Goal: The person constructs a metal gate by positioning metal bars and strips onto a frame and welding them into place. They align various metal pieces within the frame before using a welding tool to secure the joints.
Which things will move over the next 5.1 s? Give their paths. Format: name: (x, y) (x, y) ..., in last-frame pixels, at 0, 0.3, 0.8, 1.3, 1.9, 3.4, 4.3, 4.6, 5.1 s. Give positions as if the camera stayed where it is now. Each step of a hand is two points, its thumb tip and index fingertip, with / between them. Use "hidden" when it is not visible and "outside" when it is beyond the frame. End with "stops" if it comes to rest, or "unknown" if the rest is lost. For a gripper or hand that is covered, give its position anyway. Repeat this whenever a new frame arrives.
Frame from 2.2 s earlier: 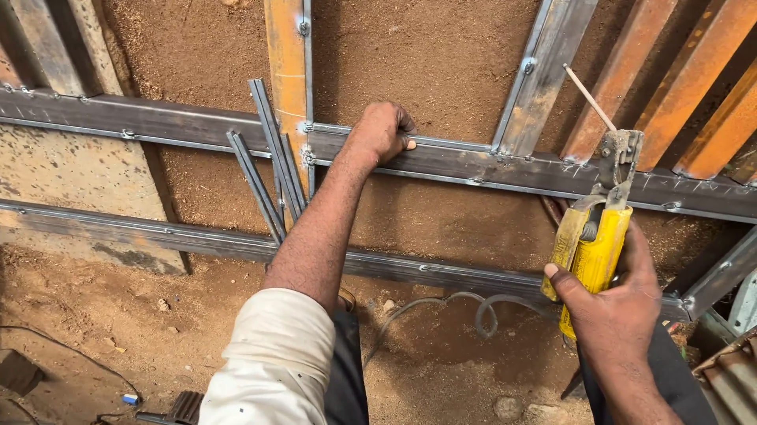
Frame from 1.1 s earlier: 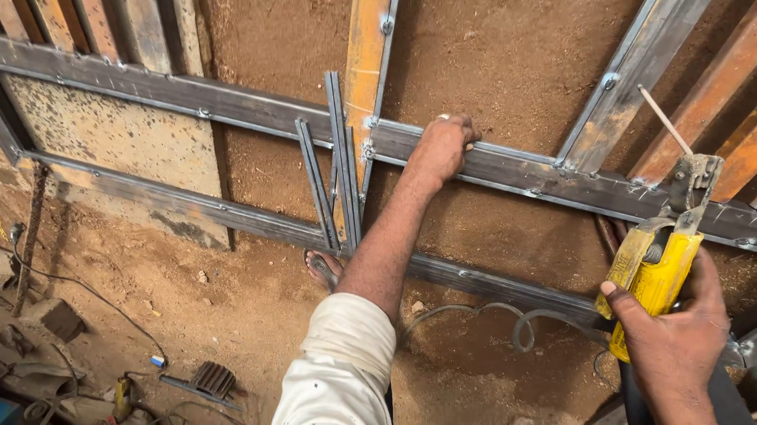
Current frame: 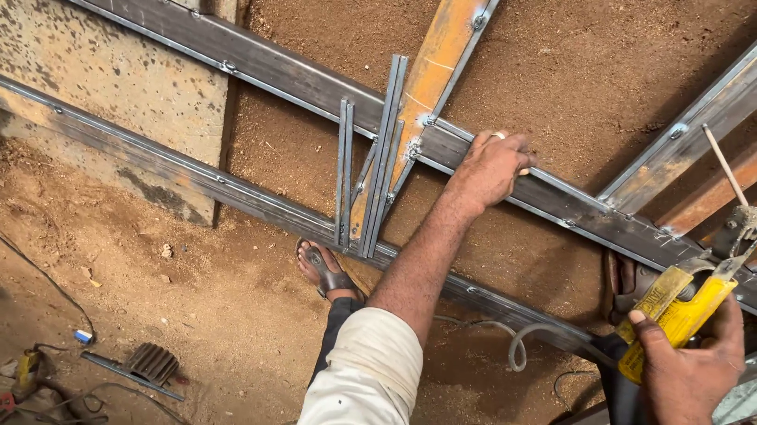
yellow welding electrode holder: (692, 297) (694, 295) (703, 291) (717, 296) (739, 307) (729, 304) (715, 293) (713, 295) (697, 287)
thin steel strip: (517, 164) (513, 163) (502, 157) (502, 154) (498, 155) (502, 155) (498, 149) (497, 153) (510, 151)
left hand: (516, 169)/(537, 167) (512, 170)/(531, 171) (506, 160)/(516, 160) (510, 157)/(515, 152) (506, 160)/(508, 151) (505, 156)/(510, 147) (504, 157)/(512, 146) (503, 159)/(507, 150) (527, 159)/(521, 154)
right hand: (638, 313)/(698, 289) (641, 311)/(710, 283) (647, 312)/(728, 285) (663, 315)/(736, 285) (684, 326)/outside (669, 322)/(745, 293) (656, 318)/(737, 286) (655, 316)/(734, 283) (645, 308)/(719, 277)

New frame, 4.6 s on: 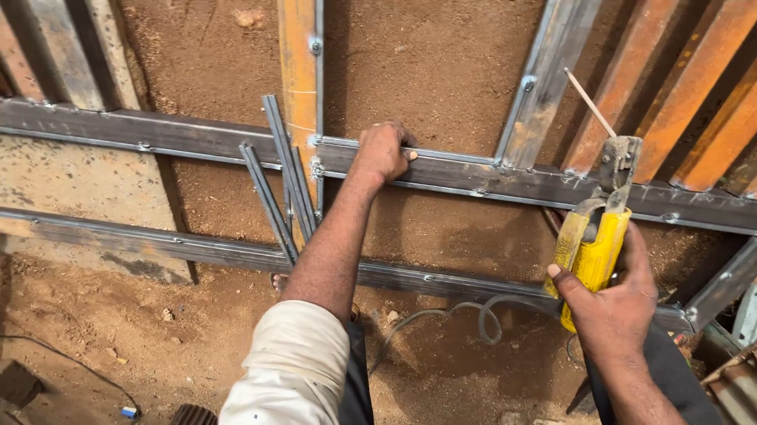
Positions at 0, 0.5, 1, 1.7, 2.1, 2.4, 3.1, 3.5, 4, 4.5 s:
yellow welding electrode holder: (597, 233) (588, 228) (577, 255) (547, 258) (548, 260) (548, 260) (587, 256) (565, 262) (395, 346) (375, 343)
left hand: (413, 155)/(415, 146) (429, 151)/(425, 147) (430, 148)/(426, 141) (420, 144)/(412, 138) (429, 151)/(416, 142) (423, 148)/(413, 141) (426, 152)/(416, 140) (425, 224)/(418, 198) (408, 366)/(415, 326) (388, 372)/(388, 330)
right hand: (555, 266)/(613, 217) (552, 260)/(603, 213) (547, 301)/(608, 244) (521, 304)/(575, 254) (520, 305)/(574, 256) (520, 304)/(574, 255) (539, 294)/(611, 248) (535, 308)/(585, 254) (422, 348)/(409, 279) (377, 100)/(397, 91)

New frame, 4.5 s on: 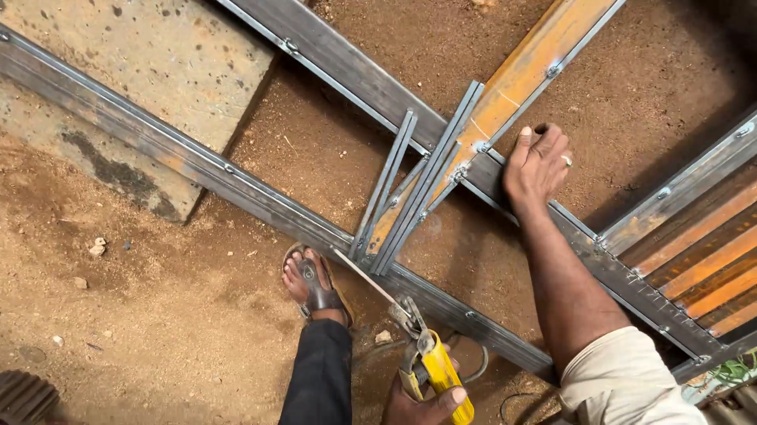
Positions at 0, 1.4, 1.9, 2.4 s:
yellow welding electrode holder: (428, 360) hidden hidden (361, 291)

